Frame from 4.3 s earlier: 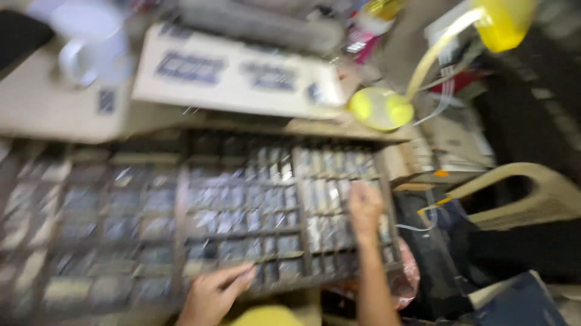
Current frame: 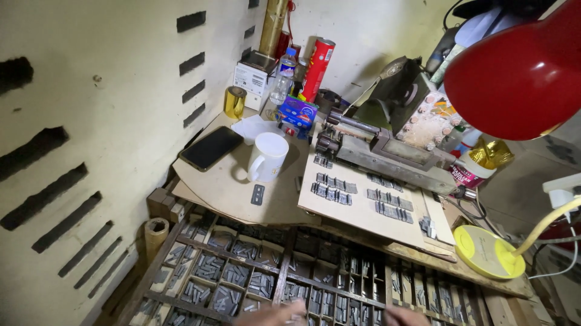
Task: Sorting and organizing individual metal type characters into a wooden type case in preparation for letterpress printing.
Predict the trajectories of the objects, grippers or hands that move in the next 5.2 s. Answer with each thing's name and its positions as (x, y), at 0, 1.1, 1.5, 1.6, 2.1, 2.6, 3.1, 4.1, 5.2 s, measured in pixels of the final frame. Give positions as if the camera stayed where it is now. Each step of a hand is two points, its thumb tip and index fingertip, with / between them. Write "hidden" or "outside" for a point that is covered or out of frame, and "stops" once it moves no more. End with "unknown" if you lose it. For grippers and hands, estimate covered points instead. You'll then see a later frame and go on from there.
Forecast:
left hand: (307, 308)/(305, 317) (309, 229)/(308, 184) (317, 237)/(316, 198) (319, 235)/(316, 195) (339, 222)/(355, 187) (343, 219)/(352, 197) (307, 218)/(323, 181) (322, 213)/(333, 194) (333, 216)/(348, 190)
right hand: (386, 322)/(383, 303) (338, 231)/(357, 195) (355, 242)/(374, 208) (358, 241)/(374, 208) (370, 238)/(383, 208) (354, 232)/(365, 188) (348, 228)/(354, 192) (341, 220)/(340, 208) (341, 223)/(341, 209)

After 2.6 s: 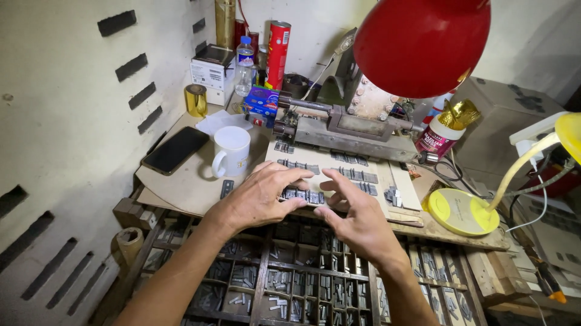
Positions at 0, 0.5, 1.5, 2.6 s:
left hand: (305, 203)/(313, 180) (269, 207)/(280, 168) (285, 199)/(295, 180) (295, 201)/(308, 173)
right hand: (317, 214)/(324, 169) (311, 211)/(316, 174) (304, 204)/(305, 192) (305, 207)/(306, 193)

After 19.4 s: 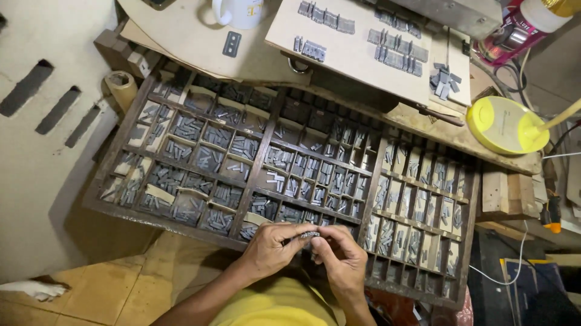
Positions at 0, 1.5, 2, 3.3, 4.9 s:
right hand: (316, 241)/(316, 228) (393, 216)/(391, 213) (381, 220)/(382, 215) (398, 213)/(402, 206) (458, 185)/(468, 182)

